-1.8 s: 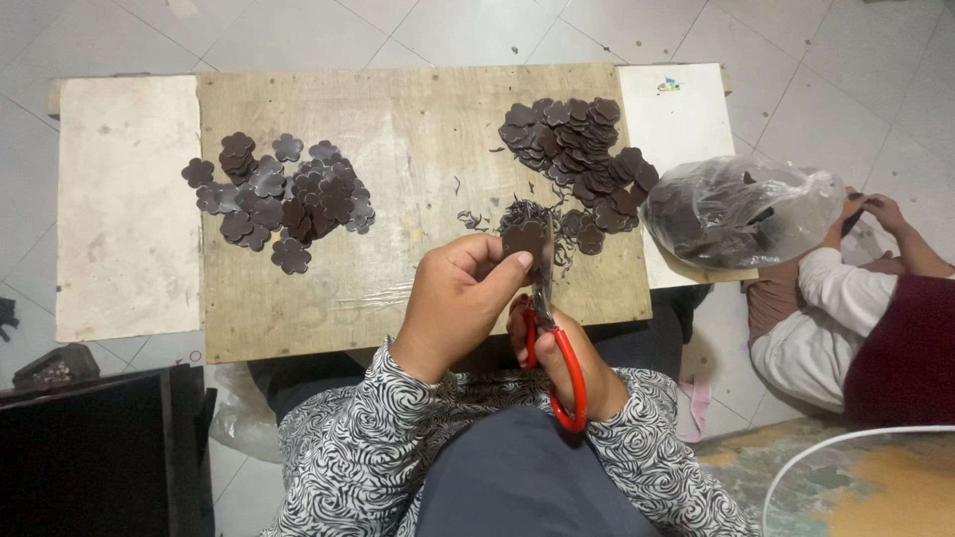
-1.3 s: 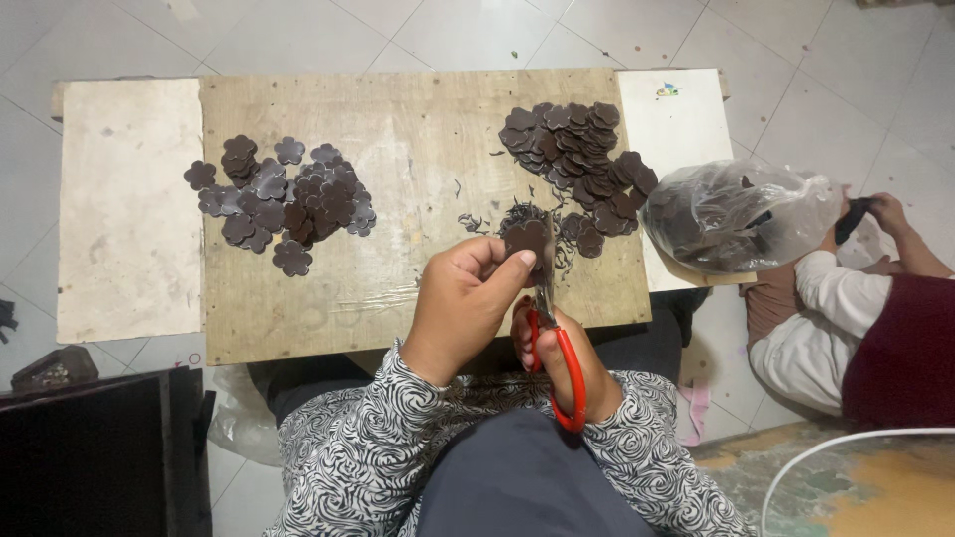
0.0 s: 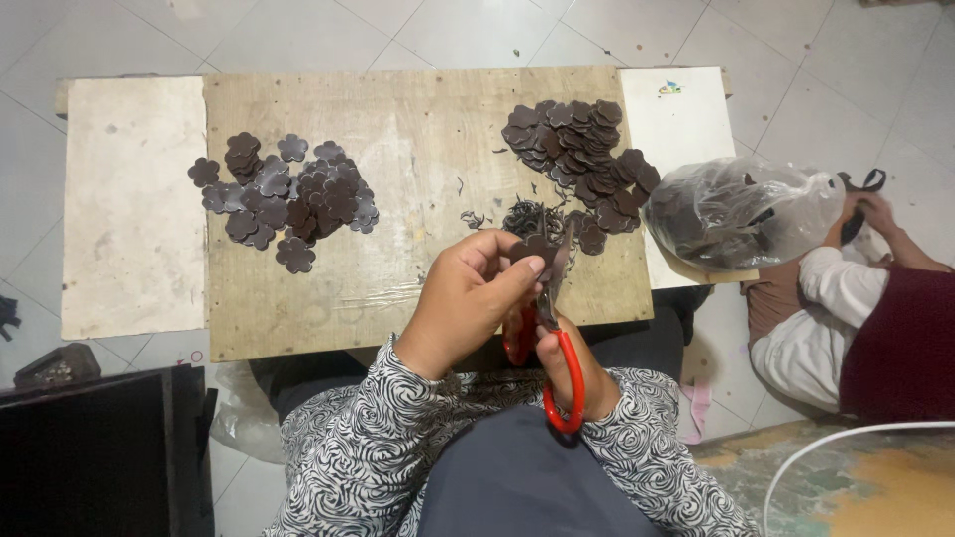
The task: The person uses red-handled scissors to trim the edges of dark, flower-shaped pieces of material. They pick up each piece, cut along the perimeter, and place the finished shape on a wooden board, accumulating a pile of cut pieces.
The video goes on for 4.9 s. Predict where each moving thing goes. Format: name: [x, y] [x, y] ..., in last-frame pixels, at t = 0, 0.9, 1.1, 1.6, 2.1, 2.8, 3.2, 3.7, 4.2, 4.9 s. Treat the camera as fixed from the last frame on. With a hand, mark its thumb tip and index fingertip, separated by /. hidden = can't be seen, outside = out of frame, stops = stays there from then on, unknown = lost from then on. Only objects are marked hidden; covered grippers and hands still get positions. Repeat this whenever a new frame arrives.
dark brown flower-shaped piece: [531, 257] [529, 258] [531, 261] [527, 264] [520, 264] [523, 268] [528, 269] [518, 266] [517, 267] [525, 281]
left hand: [531, 264]/[532, 265] [532, 263]/[532, 266] [532, 266]/[532, 269] [533, 269]/[535, 275] [524, 270]/[528, 275] [525, 270]/[530, 288] [529, 269]/[536, 286] [522, 269]/[524, 267] [517, 272]/[518, 272] [528, 285]/[522, 286]
right hand: [549, 340]/[507, 325] [552, 337]/[515, 331] [556, 347]/[506, 327] [554, 344]/[509, 320] [553, 342]/[510, 330] [553, 341]/[512, 331] [552, 331]/[521, 332] [559, 343]/[523, 341] [552, 349]/[521, 340] [562, 351]/[524, 353]

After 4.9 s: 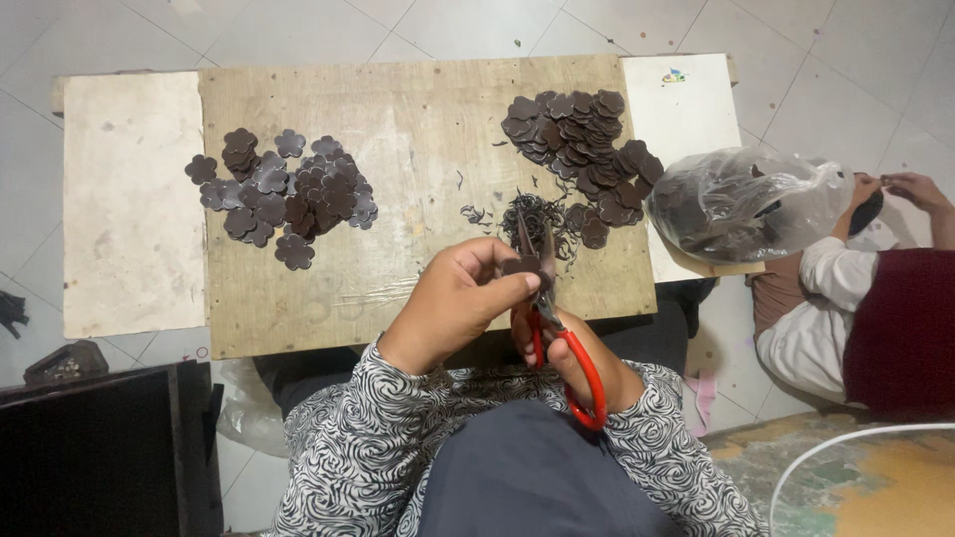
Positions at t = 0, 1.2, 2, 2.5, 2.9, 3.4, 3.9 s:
red-handled scissors: [548, 316] [549, 313] [548, 303] [578, 280] [611, 265] [607, 244] [608, 247]
dark brown flower-shaped piece: [525, 276] [531, 270] [533, 262] [479, 268] hidden hidden hidden
left hand: [528, 281]/[523, 282] [526, 267]/[527, 266] [528, 260]/[526, 258] [473, 262]/[471, 259] [443, 257]/[438, 260] [511, 218]/[501, 215] [491, 202]/[488, 208]
right hand: [563, 348]/[526, 349] [559, 342]/[525, 340] [549, 310]/[532, 335] [561, 288]/[554, 305] [598, 266]/[588, 287] [592, 240]/[589, 263] [583, 241]/[581, 266]

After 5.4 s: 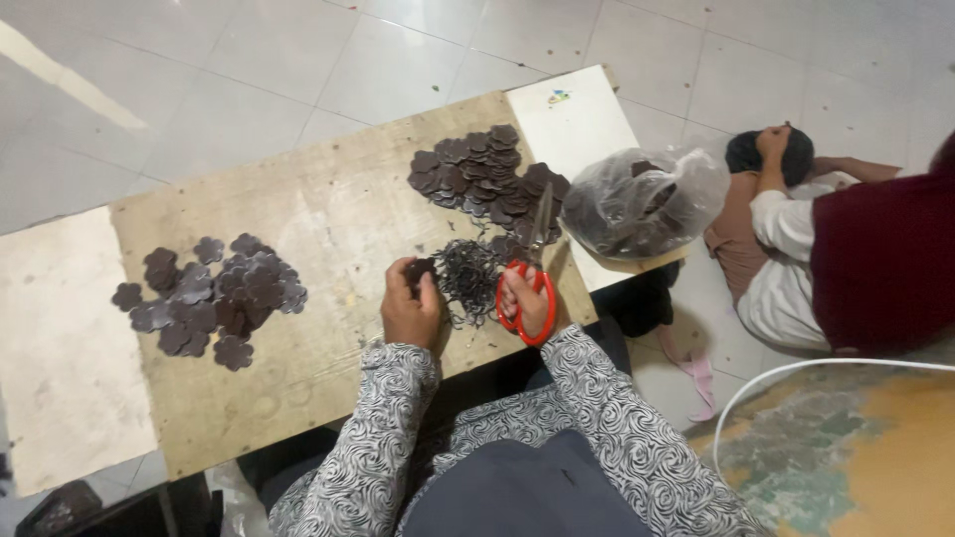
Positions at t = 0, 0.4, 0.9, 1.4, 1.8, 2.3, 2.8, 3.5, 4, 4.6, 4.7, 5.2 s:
red-handled scissors: [533, 268] [534, 268] [536, 264] [536, 267] [529, 266] [523, 267] [523, 267] [514, 267] [529, 267] [540, 270] [548, 278] [491, 338]
dark brown flower-shaped piece: [419, 273] [431, 270] [434, 268] [435, 268] [423, 271] [418, 272] [416, 272] [411, 272] [408, 255] [449, 307] [453, 310] [411, 300]
left hand: [425, 275]/[411, 258] [430, 278]/[426, 251] [433, 275]/[431, 254] [436, 274]/[430, 252] [426, 270]/[416, 249] [421, 273]/[409, 249] [419, 273]/[408, 253] [412, 273]/[402, 254] [408, 269]/[393, 256] [427, 309]/[429, 299] [437, 322]/[439, 306] [415, 311]/[416, 296]
right hand: [502, 262]/[509, 289] [508, 261]/[512, 290] [507, 257]/[513, 287] [507, 258]/[511, 285] [495, 261]/[501, 291] [492, 264]/[496, 289] [492, 261]/[491, 278] [487, 269]/[486, 294] [497, 261]/[499, 279] [482, 303]/[496, 293] [481, 305]/[502, 300] [450, 367]/[464, 343]

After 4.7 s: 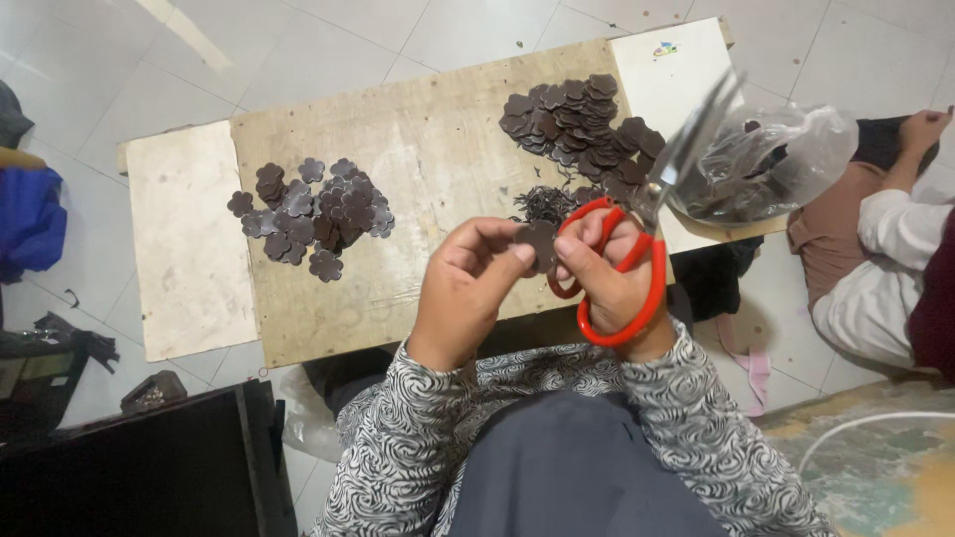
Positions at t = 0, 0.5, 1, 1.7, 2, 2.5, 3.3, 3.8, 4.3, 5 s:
red-handled scissors: [639, 224] [568, 279] [546, 289] [544, 286] [544, 286] [539, 286] [539, 289] [540, 288] stops
dark brown flower-shaped piece: [537, 245] [501, 228] [502, 230] [506, 232] [506, 230] [501, 231] [493, 229] [493, 224] [500, 226] [513, 230]
left hand: [522, 253]/[525, 239] [504, 238]/[504, 226] [505, 233]/[503, 234] [511, 235]/[507, 241] [510, 234]/[507, 238] [504, 236]/[502, 237] [496, 236]/[492, 231] [494, 233]/[484, 218] [501, 240]/[510, 241] [515, 244]/[521, 246]
right hand: [565, 244]/[587, 242] [525, 301]/[540, 281] [521, 321]/[515, 299] [538, 309]/[518, 303] [538, 305]/[520, 311] [538, 305]/[525, 313] [535, 304]/[532, 320] [535, 303]/[529, 319] [539, 305]/[528, 319] [545, 302]/[528, 311]

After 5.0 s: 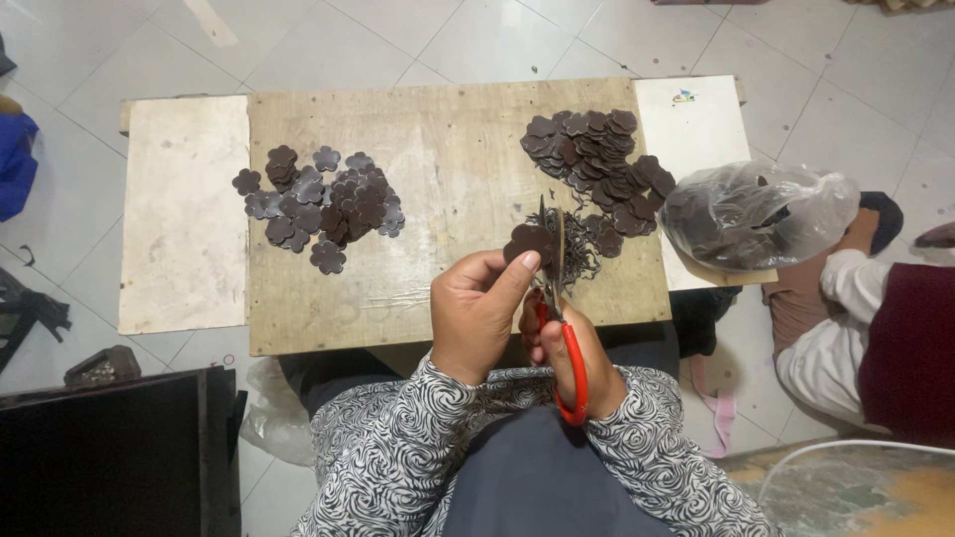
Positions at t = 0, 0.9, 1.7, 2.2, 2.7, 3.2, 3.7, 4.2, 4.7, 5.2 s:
dark brown flower-shaped piece: [528, 248] [516, 244] [525, 244] [524, 245] [520, 250] [521, 258] [521, 268] stops
left hand: [529, 262]/[533, 265] [512, 257]/[515, 256] [517, 259]/[515, 265] [514, 262]/[513, 263] [512, 259]/[510, 252] [518, 268]/[516, 262] [521, 275]/[522, 271] [521, 280]/[523, 273] [524, 278]/[526, 277] [524, 276]/[520, 271]
right hand: [552, 324]/[528, 330] [548, 333]/[537, 344] [547, 332]/[531, 339] [548, 332]/[535, 342] [541, 341]/[527, 343] [547, 349]/[517, 343] [564, 352]/[519, 346] [556, 356]/[529, 351] stops

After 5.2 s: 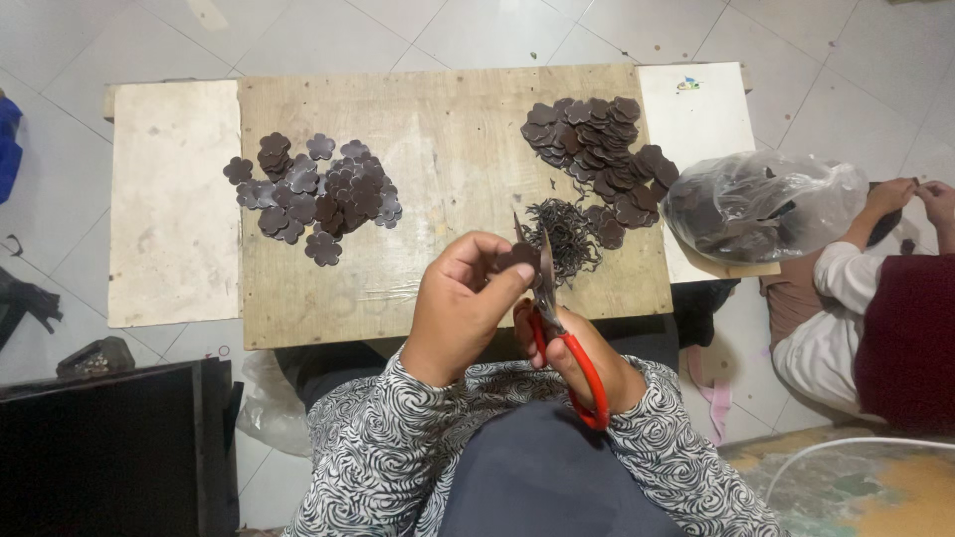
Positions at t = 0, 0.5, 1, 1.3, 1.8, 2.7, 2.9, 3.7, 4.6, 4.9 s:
dark brown flower-shaped piece: [518, 264] [526, 272] [533, 277] [529, 278] [533, 272] [512, 266] [513, 264] [509, 258] [499, 250] [496, 245]
left hand: [525, 270]/[521, 264] [528, 273]/[529, 272] [536, 281]/[535, 284] [529, 279]/[533, 283] [535, 274]/[537, 278] [518, 267]/[518, 267] [519, 264]/[519, 264] [511, 263]/[510, 259] [495, 250]/[496, 250] [498, 251]/[499, 245]
right hand: [559, 346]/[525, 345] [567, 349]/[521, 346] [567, 338]/[532, 344] [565, 344]/[527, 340] [557, 333]/[538, 339] [548, 327]/[531, 339] [546, 324]/[528, 334] [545, 321]/[539, 342] stops

